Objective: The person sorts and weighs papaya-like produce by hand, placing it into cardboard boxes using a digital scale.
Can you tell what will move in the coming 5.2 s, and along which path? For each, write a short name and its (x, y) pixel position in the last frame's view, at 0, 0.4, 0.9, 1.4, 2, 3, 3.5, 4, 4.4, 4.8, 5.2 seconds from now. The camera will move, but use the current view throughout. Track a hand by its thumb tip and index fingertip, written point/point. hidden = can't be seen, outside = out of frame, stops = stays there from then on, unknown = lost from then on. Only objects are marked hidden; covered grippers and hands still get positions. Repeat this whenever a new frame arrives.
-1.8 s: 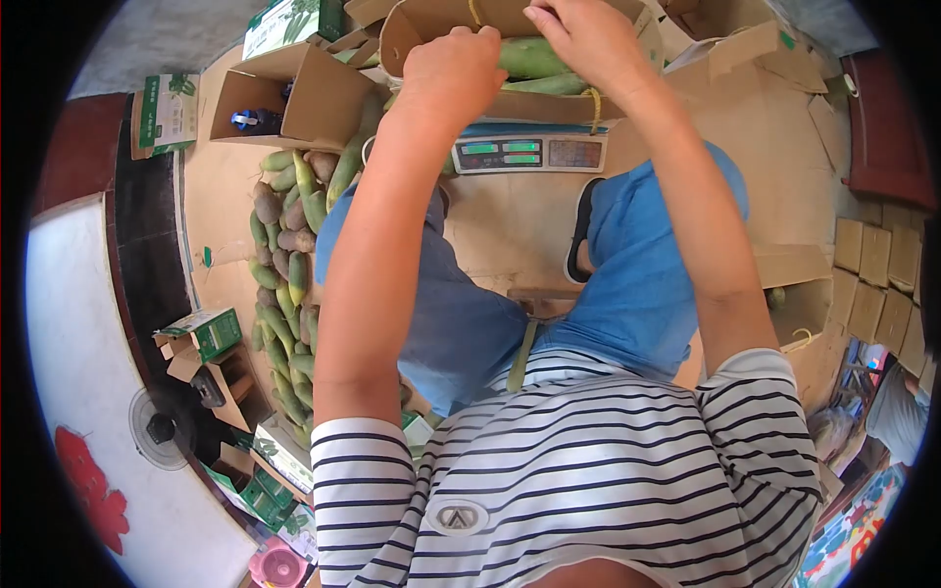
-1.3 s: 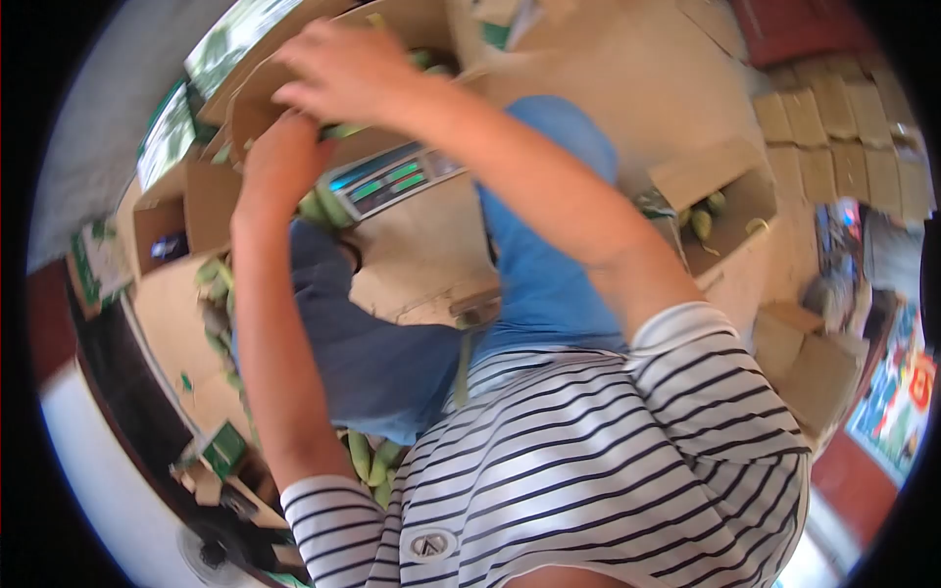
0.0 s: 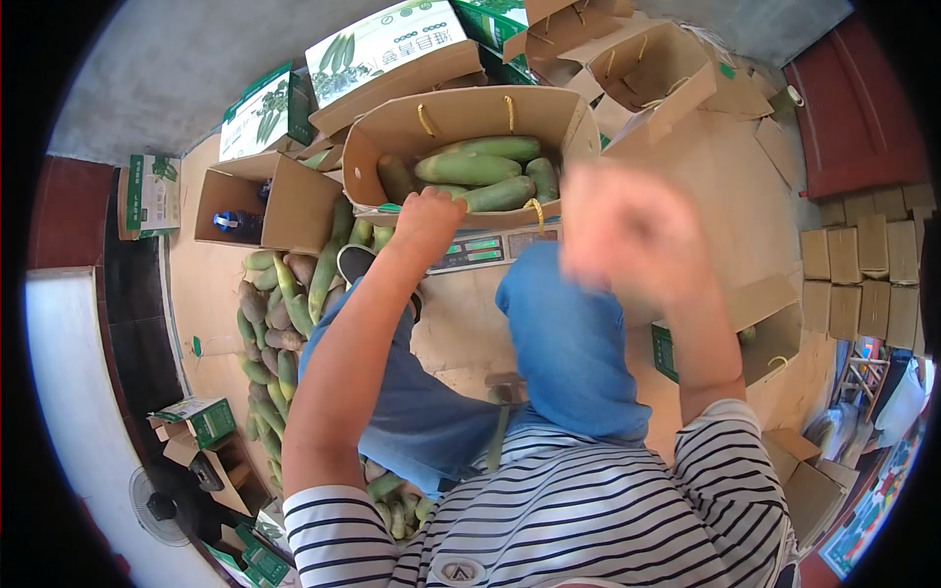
cardboard box packed with green radishes: (470, 159) (469, 152) (559, 166) (734, 261) (740, 266) (706, 284) stops
green and white carton with yellow handles: (647, 81) (647, 81) (647, 81) (647, 81) (647, 81) (647, 81) (644, 89) (654, 130) (657, 115) (645, 112) (642, 116)
left hand: (446, 225)/(450, 216) (460, 225)/(452, 216) (539, 224)/(545, 221) (751, 303)/(753, 300) (604, 279)/(601, 261) (561, 283)/(569, 266) (553, 280)/(558, 257) (557, 284)/(564, 264) (548, 286)/(555, 260) (536, 288)/(538, 261) (529, 290)/(529, 267)
right hand: (578, 250)/(577, 267) (485, 100)/(490, 84) (604, 125)/(610, 114) (758, 237)/(763, 235) (727, 307)/(729, 298) (654, 147)/(654, 135) (635, 132)/(641, 130) (640, 193)/(646, 184) (641, 150)/(651, 147) (627, 137)/(634, 133) (618, 146)/(625, 143)

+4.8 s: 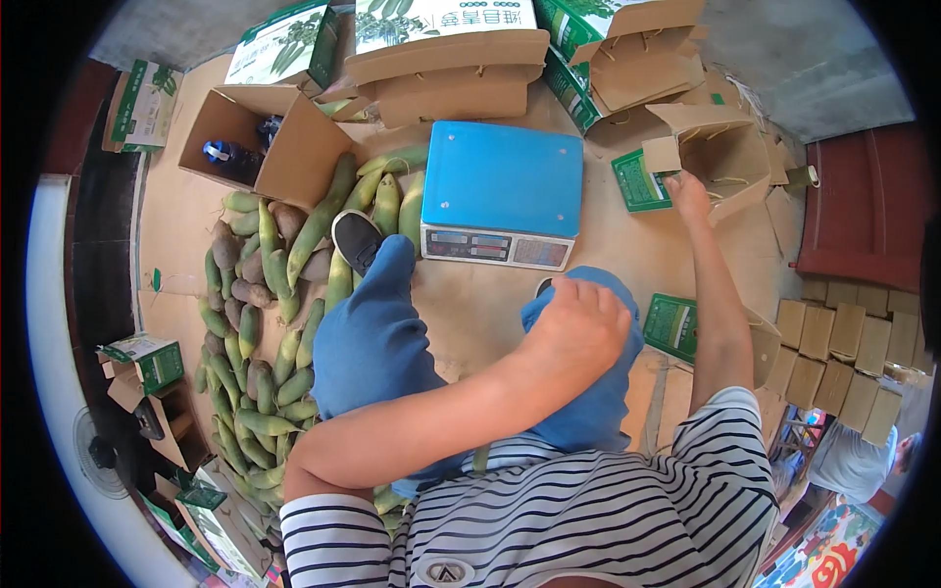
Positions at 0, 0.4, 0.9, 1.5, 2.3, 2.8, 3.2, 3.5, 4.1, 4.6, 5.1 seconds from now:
green and white carton with yellow handles: (694, 162) (689, 165) (652, 139) (578, 168) (587, 169) (649, 214) (546, 153) (536, 134) (558, 45) (634, 112) outside
green and white carton with yellow handles: hidden hidden hidden (822, 464) (796, 386) (769, 304) (717, 206) (720, 212) (745, 213) (684, 166) (684, 166)
left hand: (589, 328)/(599, 303) (582, 330)/(589, 308) (572, 329)/(581, 307) (526, 254)/(526, 229) (504, 218)/(499, 203) (533, 232)/(501, 225) (461, 204)/(441, 198) (451, 183)/(431, 177) (485, 166)/(474, 160) (625, 288)/(644, 256) (678, 348)/(695, 318)
right hand: (668, 179)/(675, 177) (657, 185)/(663, 183) (735, 149)/(729, 138) (508, 109)/(493, 99) (855, 420)/(866, 420) (824, 317)/(819, 304) (690, 256)/(698, 247) (701, 219)/(701, 210) (691, 162)/(672, 154) (662, 176)/(645, 159) outside

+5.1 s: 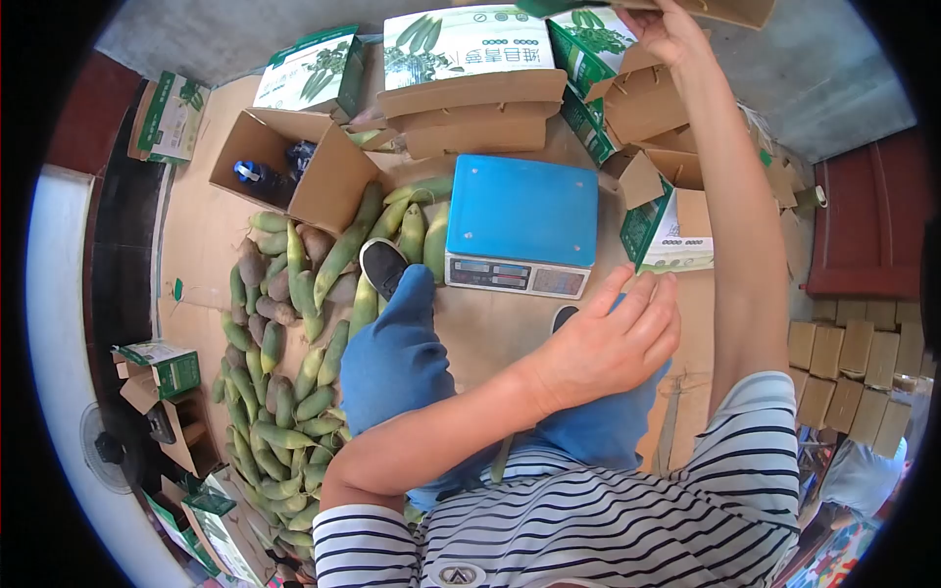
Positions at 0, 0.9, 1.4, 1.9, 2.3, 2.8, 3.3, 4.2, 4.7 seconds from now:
green and white carton with yellow handles: (662, 7) (493, 23) stops
green and white carton with yellow handles: (470, 71) (470, 71) (425, 64) (471, 133) (525, 145) (471, 150) (523, 175) (605, 247) (585, 217)
green and white carton with yellow handles: hidden hidden hidden hidden hidden hidden (818, 499) (714, 398) (713, 382)
left hand: (653, 334)/(665, 309) (594, 328)/(593, 298) (566, 329)/(564, 298) (609, 334)/(617, 306) (638, 323)/(645, 302) (618, 299)/(631, 273) (594, 297)/(603, 277) (578, 308)/(580, 279) (577, 311)/(577, 286)
right hand: outside (513, 64)/(509, 86) (490, 22)/(490, 24) (575, 84)/(574, 80) (540, 158)/(558, 148) (477, 200)/(481, 185) (536, 230)/(535, 216) (726, 393)/(746, 389) (707, 368)/(713, 365)

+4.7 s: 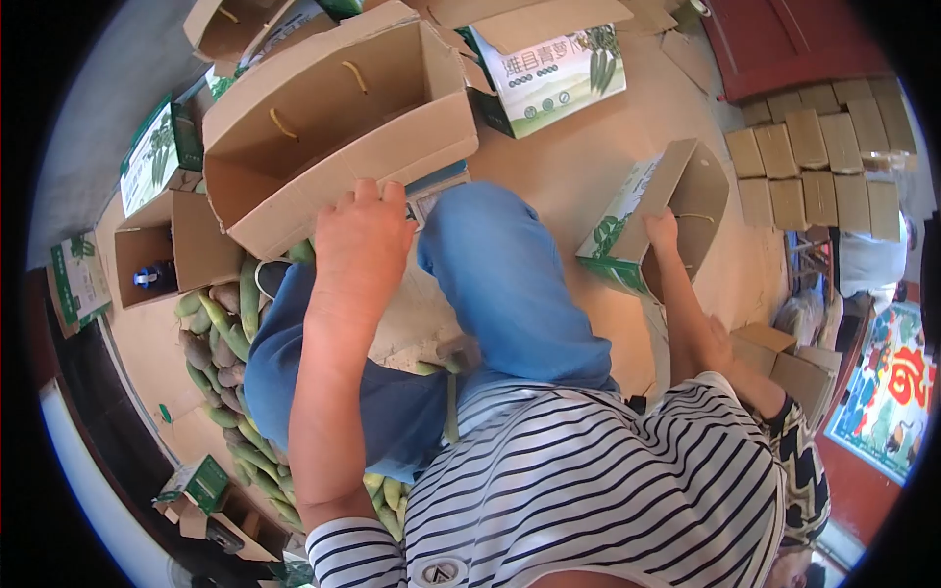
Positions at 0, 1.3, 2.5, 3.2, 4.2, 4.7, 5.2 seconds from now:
green and white carton with yellow handles: (341, 132) (301, 143) (321, 162) (302, 154) (314, 179) (354, 191) (345, 179)
green and white carton with yellow handles: (659, 223) (579, 74) stops
left hand: (406, 228)/(388, 202) (397, 240)/(396, 216) (404, 240)/(398, 219) (400, 238)/(395, 220) (417, 271)/(413, 252) (438, 327)/(439, 313) (446, 318)/(450, 306)
right hand: (645, 211)/(652, 206) (454, 68)/(446, 51) (422, 191)/(405, 183) (383, 171)/(372, 152) (369, 229)/(383, 229) (398, 262)/(393, 246) (396, 244)/(398, 240)

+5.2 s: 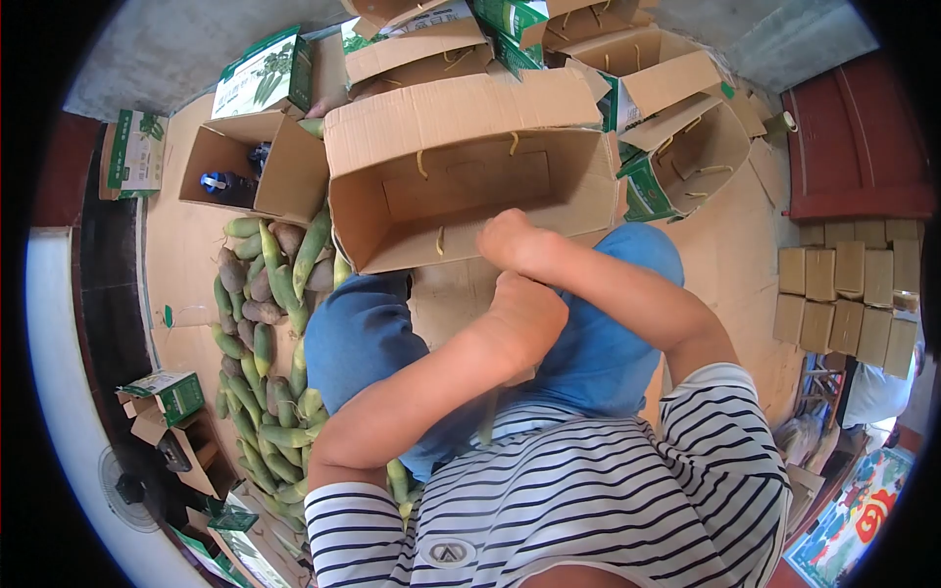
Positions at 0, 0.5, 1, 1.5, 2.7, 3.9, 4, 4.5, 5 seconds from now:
green and white carton with yellow handles: (470, 176) (464, 150) (471, 170) (469, 150) (431, 153) (440, 145) (447, 141) (466, 139) (468, 137)
long green radish with root tail: hidden hidden hidden hidden hidden (360, 364) (335, 334) (417, 130) (430, 171)
left hand: (534, 327)/(538, 319) (540, 326)/(540, 323) (539, 322)/(542, 313) (565, 331)/(556, 313) (394, 385)/(380, 382) (357, 367)/(370, 361) (344, 347)/(347, 340) (391, 173)/(377, 122) (358, 185)/(346, 164)
right hand: (495, 251)/(496, 248) (494, 201)/(491, 195) (499, 242)/(497, 239) (493, 215)/(492, 200) (476, 187)/(473, 168) (483, 189)/(483, 174) (483, 191)/(485, 177) stops

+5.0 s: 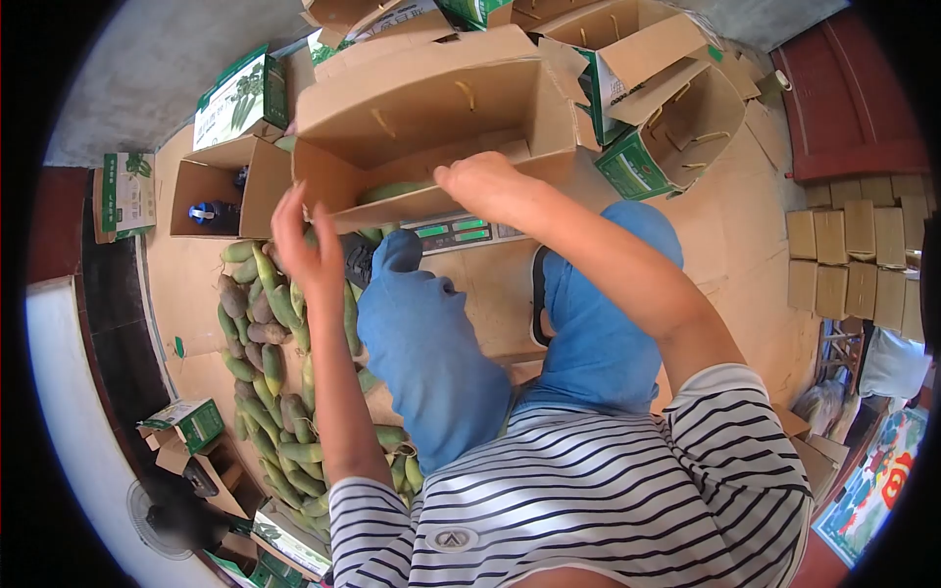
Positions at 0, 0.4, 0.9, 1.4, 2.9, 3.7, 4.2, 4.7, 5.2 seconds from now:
green and white carton with yellow handles: (434, 135) (430, 137) (428, 138) (443, 134) (420, 155) (391, 166) (396, 149) (424, 147) (395, 158)
green radish: hidden hidden hidden (268, 319) (364, 195) hidden hidden hidden hidden
green radish with pale tip: (333, 394) (333, 394) (333, 394) (333, 394) (333, 394) (335, 389) (355, 380) (357, 153) (385, 179)
left hand: (321, 206)/(305, 187) (410, 403)/(405, 399) (416, 404)/(411, 403) (261, 339)/(240, 341) (398, 382)/(404, 379) (338, 411)/(314, 406) (367, 386)/(374, 393) (316, 247)/(267, 235) (359, 417)/(354, 425)

